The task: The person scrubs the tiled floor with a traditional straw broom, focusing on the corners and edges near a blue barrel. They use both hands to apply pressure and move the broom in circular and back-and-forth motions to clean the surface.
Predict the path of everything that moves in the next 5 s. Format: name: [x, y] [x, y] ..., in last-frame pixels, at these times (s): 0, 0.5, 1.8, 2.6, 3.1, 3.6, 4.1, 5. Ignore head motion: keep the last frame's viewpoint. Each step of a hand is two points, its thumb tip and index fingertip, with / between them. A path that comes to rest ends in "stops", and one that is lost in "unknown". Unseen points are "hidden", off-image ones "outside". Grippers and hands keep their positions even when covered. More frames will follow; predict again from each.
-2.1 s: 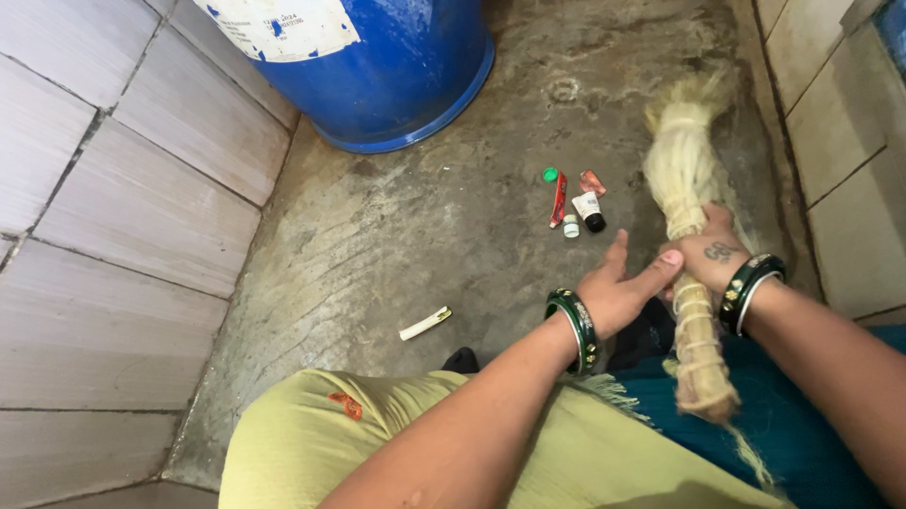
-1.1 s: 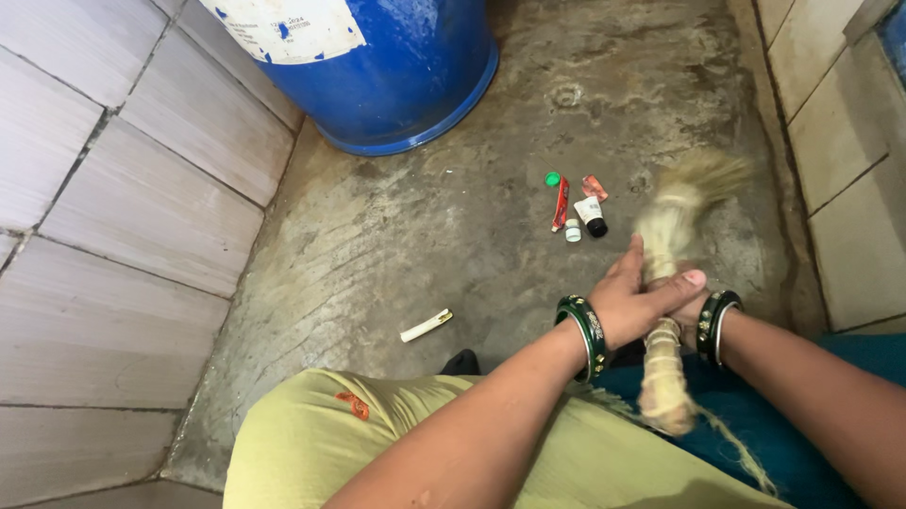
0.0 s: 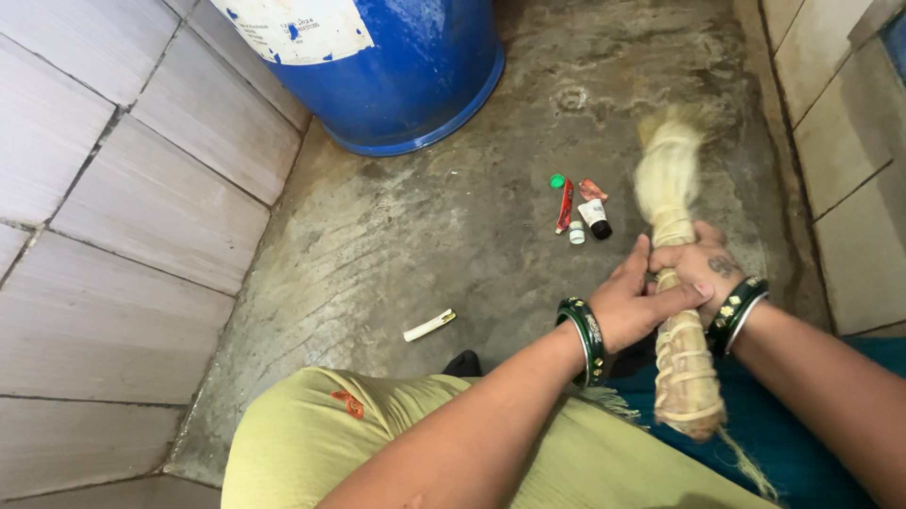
straw broom: [675, 254] [644, 277] [711, 278] [706, 277] [699, 237] [679, 269] [703, 248] [664, 243]
left hand: [704, 298]/[631, 245] [690, 299]/[631, 268] [711, 304]/[654, 262] [705, 295]/[653, 254] [696, 294]/[639, 256] [697, 308]/[637, 262] [702, 285]/[637, 249] [665, 246]/[603, 240]
right hand: [652, 254]/[653, 248] [638, 308]/[632, 300] [678, 299]/[683, 275] [678, 299]/[676, 270] [688, 257]/[704, 209] [669, 283]/[683, 240] [686, 264]/[705, 225] [651, 250]/[655, 217]

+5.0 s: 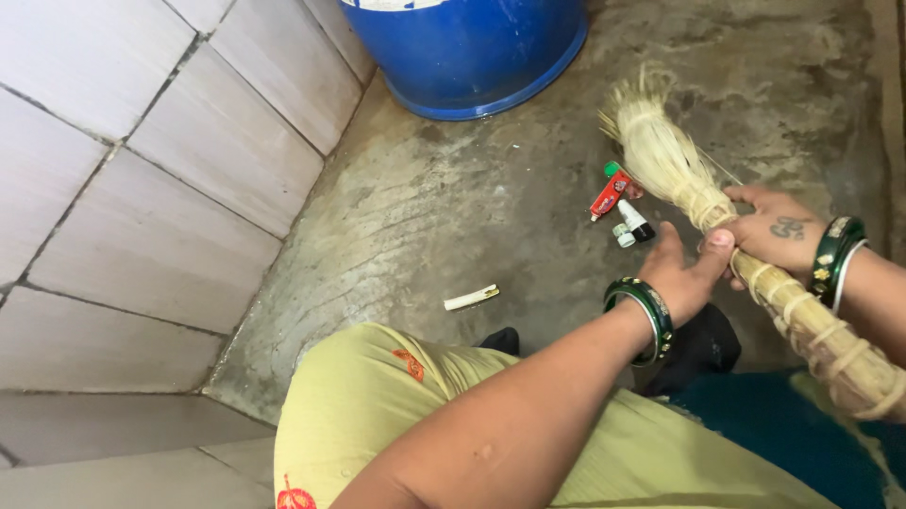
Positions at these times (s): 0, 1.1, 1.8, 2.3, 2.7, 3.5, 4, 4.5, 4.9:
straw broom: [725, 233] [630, 300] [618, 294] [648, 281] [669, 277] [674, 264] [642, 286] [627, 294] [649, 276]
left hand: [730, 236]/[657, 223] [618, 232]/[564, 259] [580, 232]/[570, 268] [610, 218]/[564, 245] [637, 222]/[590, 243] [629, 228]/[604, 247] [627, 238]/[611, 262] [599, 236]/[526, 257] [644, 251]/[568, 253]
right hand: [709, 239]/[717, 206] [632, 310]/[614, 277] [611, 298]/[597, 266] [639, 298]/[626, 249] [655, 287]/[656, 243] [663, 279]/[664, 239] [633, 303]/[628, 261] [614, 308]/[600, 261] [634, 289]/[627, 241]

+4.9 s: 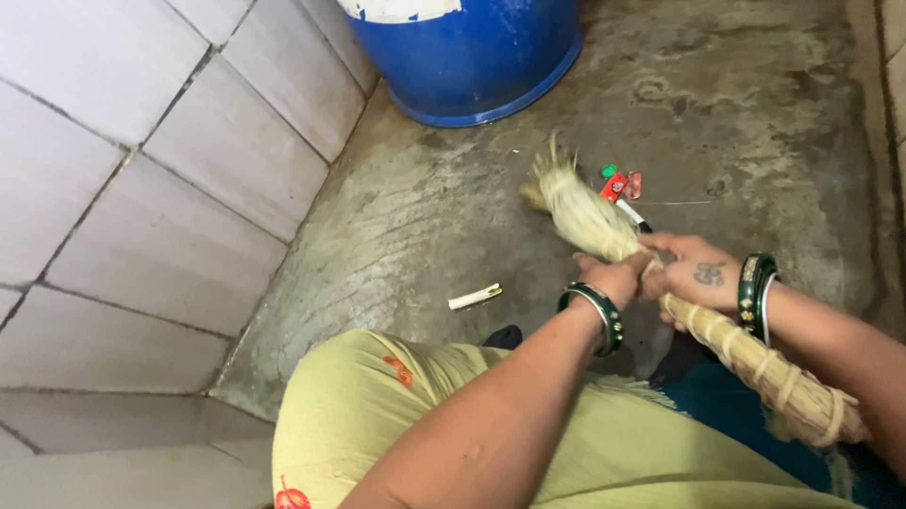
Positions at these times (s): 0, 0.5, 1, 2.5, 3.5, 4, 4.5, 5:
straw broom: [654, 279] [545, 316] [539, 320] [524, 323] [514, 299] [535, 320] [553, 354] [578, 315]
left hand: [649, 254]/[575, 255] [531, 283]/[552, 297] [533, 285]/[546, 288] [517, 294]/[522, 287] [507, 282]/[472, 281] [531, 293]/[538, 290] [593, 333]/[572, 322] [595, 315]/[598, 308]
right hand: [638, 291]/[633, 243] [535, 317]/[518, 289] [530, 316]/[530, 323] [518, 315]/[507, 299] [511, 303]/[493, 262] [526, 312]/[524, 285] [546, 354]/[504, 339] [558, 329]/[550, 282]

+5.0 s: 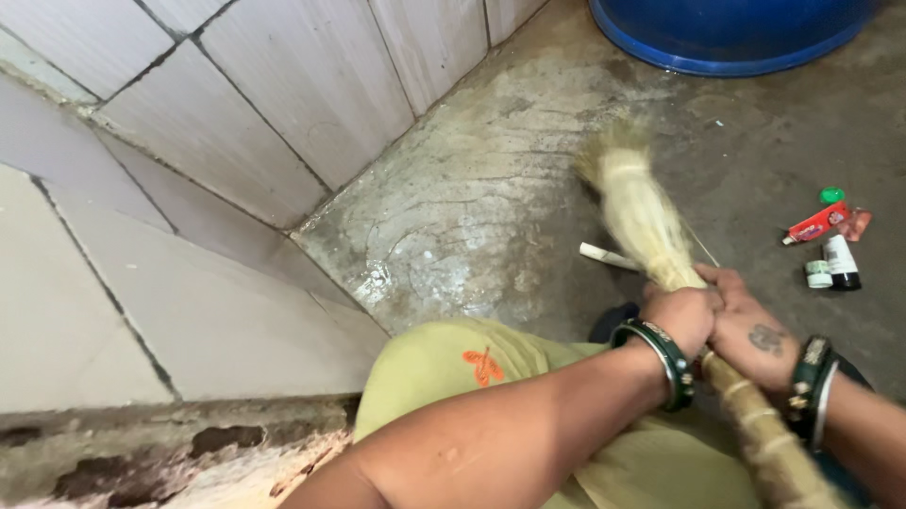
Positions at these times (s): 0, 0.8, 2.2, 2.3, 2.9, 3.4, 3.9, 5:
straw broom: [694, 311] [776, 371] outside outside outside outside outside outside
left hand: [702, 317]/[708, 311] [750, 326]/[763, 325] outside outside outside outside outside/[900, 328] outside
right hand: [682, 318]/[690, 265] [769, 402]/[774, 372] outside outside outside outside outside/[863, 350] outside

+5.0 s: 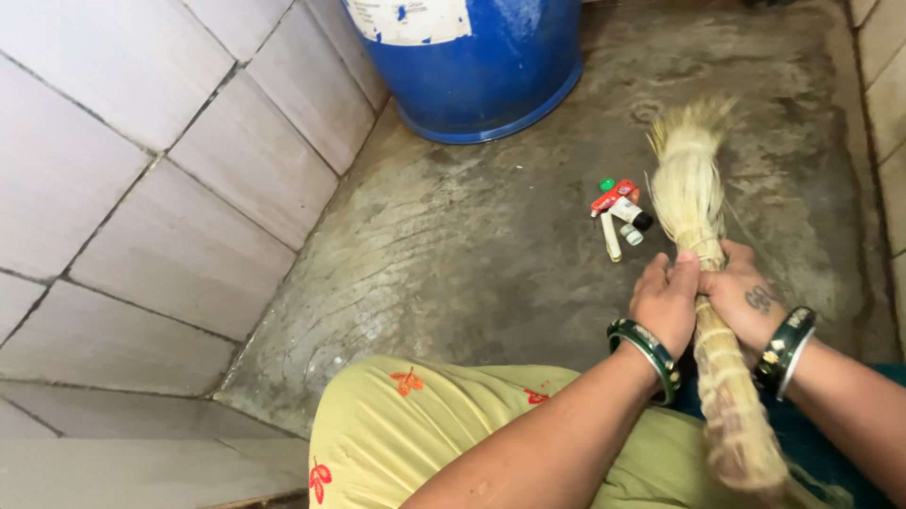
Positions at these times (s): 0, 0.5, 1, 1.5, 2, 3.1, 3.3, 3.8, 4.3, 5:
straw broom: [706, 283] [512, 301] [436, 325] [434, 297] [416, 293] [548, 282] [519, 232] [519, 98] [580, 73] [583, 14]
left hand: [690, 254]/[656, 255] [495, 262]/[512, 272] [424, 299]/[431, 299] [420, 281]/[425, 284] [383, 279]/[400, 286] [524, 258]/[528, 256] [494, 230]/[477, 214] [562, 111]/[492, 98] [608, 92]/[539, 62] [630, 93]/[549, 52]
right hand: [692, 276]/[699, 260] [499, 305]/[498, 269] [434, 329]/[423, 305] [435, 324]/[440, 275] [427, 286]/[423, 276] [554, 265]/[551, 281] [515, 231]/[520, 206] [522, 127]/[530, 69] [576, 107]/[587, 22] [570, 58]/outside

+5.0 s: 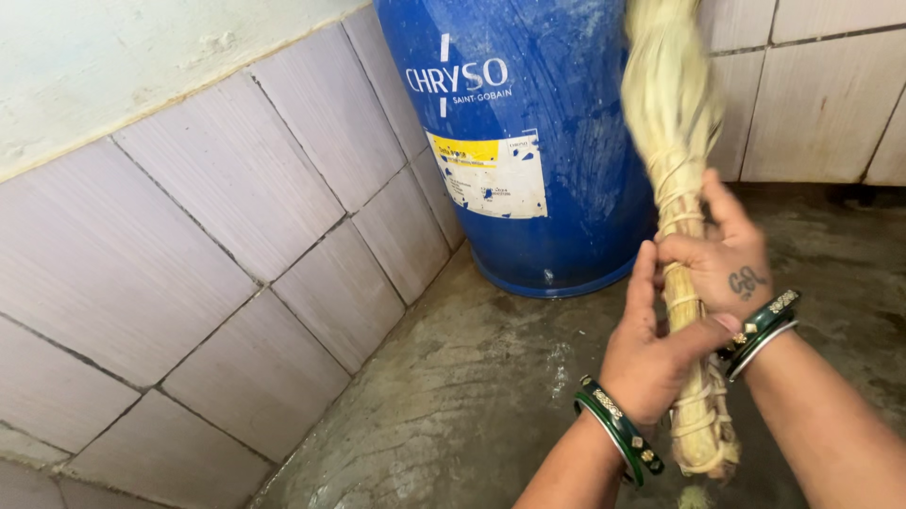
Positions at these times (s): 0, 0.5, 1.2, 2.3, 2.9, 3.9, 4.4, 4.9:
straw broom: [681, 226] [640, 335] [532, 311] [479, 293] [494, 286] [492, 319] [438, 230] [434, 229]
left hand: [726, 327]/[646, 255] [665, 380]/[674, 361] [562, 400]/[546, 329] [472, 306]/[462, 284] [501, 312]/[485, 288] [477, 311]/[487, 314] [444, 266]/[445, 264] [442, 266]/[447, 252]
right hand: [665, 252]/[705, 181] [616, 322]/[630, 299] [515, 327]/[542, 268] [474, 281]/[474, 274] [493, 284]/[486, 279] [488, 280]/[483, 283] [445, 245]/[438, 236] [426, 242]/[431, 231]

